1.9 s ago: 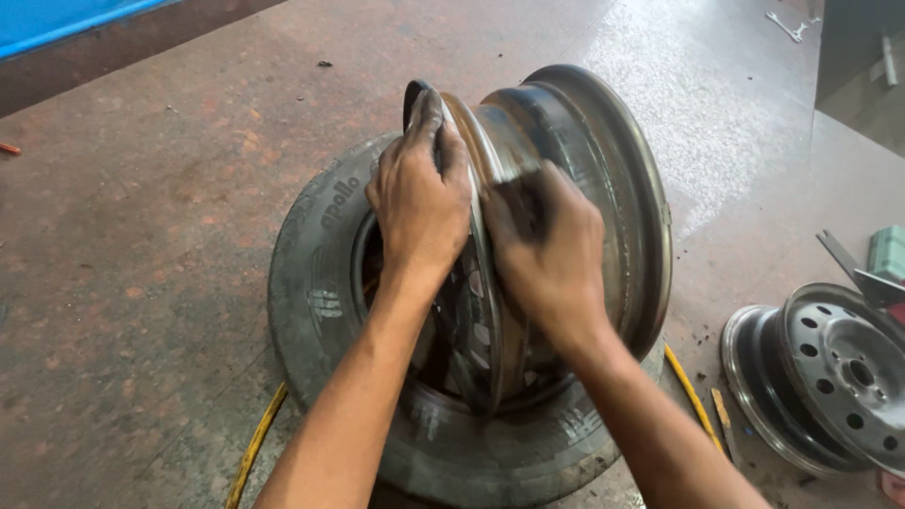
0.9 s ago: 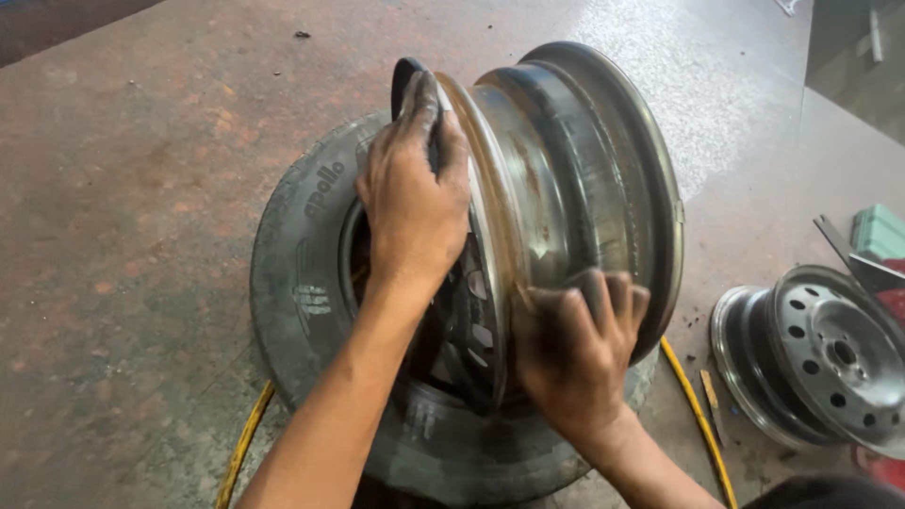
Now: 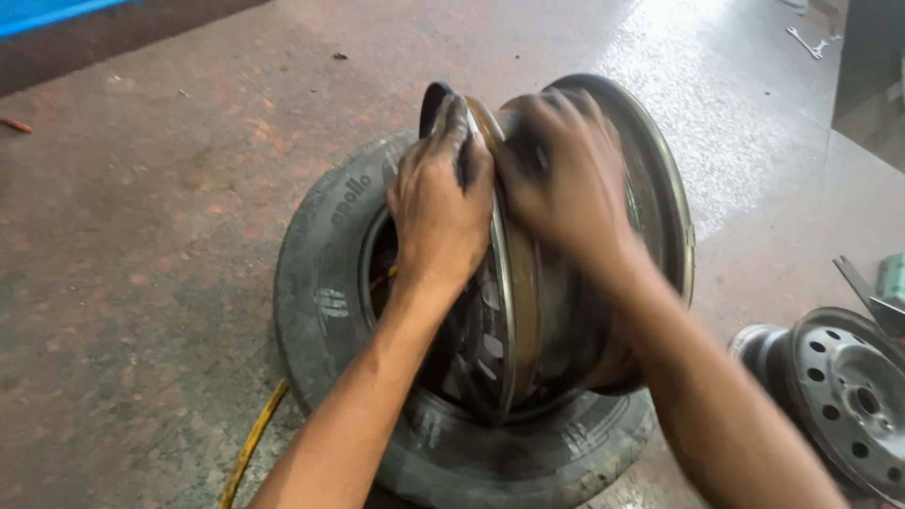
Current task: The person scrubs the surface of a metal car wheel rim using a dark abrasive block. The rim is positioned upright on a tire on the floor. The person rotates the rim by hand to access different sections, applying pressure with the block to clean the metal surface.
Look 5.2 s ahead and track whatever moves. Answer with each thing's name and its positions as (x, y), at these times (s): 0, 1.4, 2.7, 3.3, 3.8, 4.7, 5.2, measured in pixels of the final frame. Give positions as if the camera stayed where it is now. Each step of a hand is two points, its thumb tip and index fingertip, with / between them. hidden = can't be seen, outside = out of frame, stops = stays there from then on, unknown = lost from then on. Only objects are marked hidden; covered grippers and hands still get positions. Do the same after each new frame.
rusty steel wheel rim: (560, 247) (573, 245) (576, 247) (579, 245) (550, 241) (540, 254) (545, 251)
dark abrasive block: (527, 146) (542, 154) (570, 421) (737, 374) (524, 246) (524, 206) (543, 307)
left hand: (483, 145)/(459, 102) (488, 145)/(465, 107) (522, 224)/(481, 168) (558, 276)/(499, 222) (479, 242)/(478, 207) (465, 195)/(445, 142) (465, 171)/(438, 113)
right hand: (500, 148)/(523, 145) (517, 157)/(527, 121) (551, 414)/(564, 399) (704, 342)/(708, 335) (501, 230)/(521, 221) (495, 205)/(513, 171) (504, 261)/(520, 252)

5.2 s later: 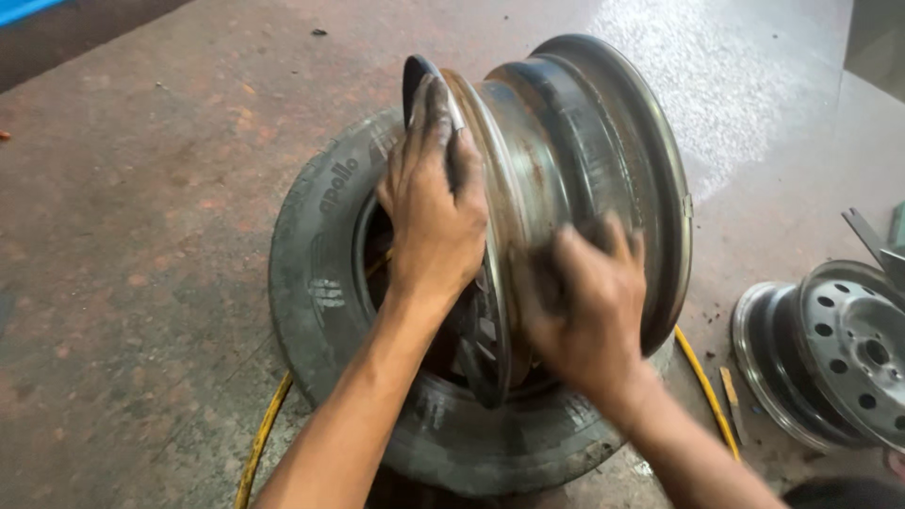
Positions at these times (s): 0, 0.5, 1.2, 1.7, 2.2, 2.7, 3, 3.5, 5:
rusty steel wheel rim: (552, 219) (571, 233) (564, 223) (560, 219) (571, 256) (545, 235) (541, 222) (553, 228) (555, 236)
dark abrasive block: (552, 276) (544, 149) (614, 141) (627, 218) (698, 340) (684, 241) (665, 169) (720, 279) (702, 178)
left hand: (465, 139)/(434, 81) (477, 138)/(449, 89) (478, 131)/(448, 77) (475, 127)/(444, 73) (486, 153)/(446, 126) (492, 152)/(445, 104) (505, 150)/(458, 99) (508, 158)/(462, 81) (508, 166)/(462, 102)
right hand: (510, 231)/(526, 220) (522, 174)/(539, 145) (556, 176)/(568, 139) (548, 208)/(560, 197) (683, 328)/(685, 315) (634, 247)/(639, 214) (628, 217)/(623, 174) (650, 259)/(647, 226) (622, 182)/(621, 157)

